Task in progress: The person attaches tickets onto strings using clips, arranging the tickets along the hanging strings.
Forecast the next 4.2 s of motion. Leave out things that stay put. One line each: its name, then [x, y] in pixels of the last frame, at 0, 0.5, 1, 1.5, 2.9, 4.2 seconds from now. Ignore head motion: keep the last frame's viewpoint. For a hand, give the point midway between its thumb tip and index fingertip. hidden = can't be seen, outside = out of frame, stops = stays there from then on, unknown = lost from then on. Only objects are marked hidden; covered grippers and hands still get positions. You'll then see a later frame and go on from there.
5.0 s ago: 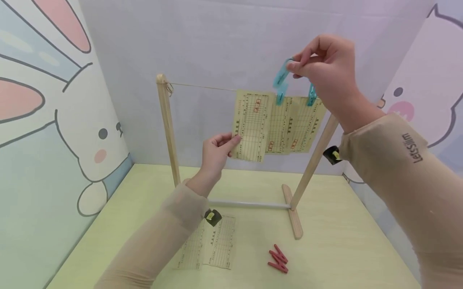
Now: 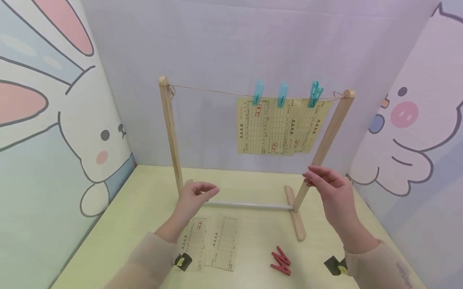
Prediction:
left hand: [216, 191] [216, 204] [216, 214] [218, 226] [221, 242] [226, 241]
right hand: [312, 173] [308, 193] [303, 210] [293, 232] [278, 255] [278, 253]

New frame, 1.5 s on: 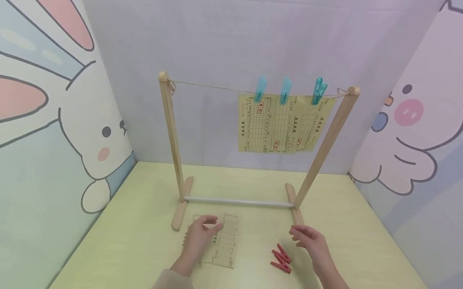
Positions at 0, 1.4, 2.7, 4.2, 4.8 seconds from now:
yellow paper ticket without stamp: [226, 242] [225, 241] [231, 240] [222, 241] [219, 229]
red clip: [282, 254] [281, 254] [280, 255] [277, 235] [273, 217]
left hand: [219, 225] [221, 241] [226, 240] [213, 231] [215, 224]
right hand: [294, 232] [279, 254] [279, 252] [275, 232] [274, 217]

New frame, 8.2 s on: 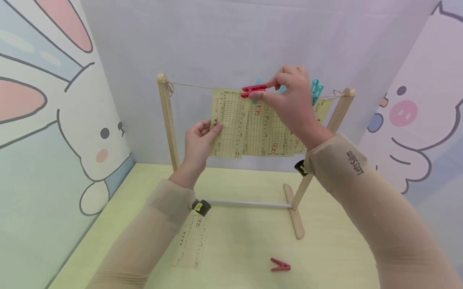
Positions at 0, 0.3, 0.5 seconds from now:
red clip: [254, 91] [246, 83] [243, 81]
right hand: [258, 92] [251, 83] [247, 80]

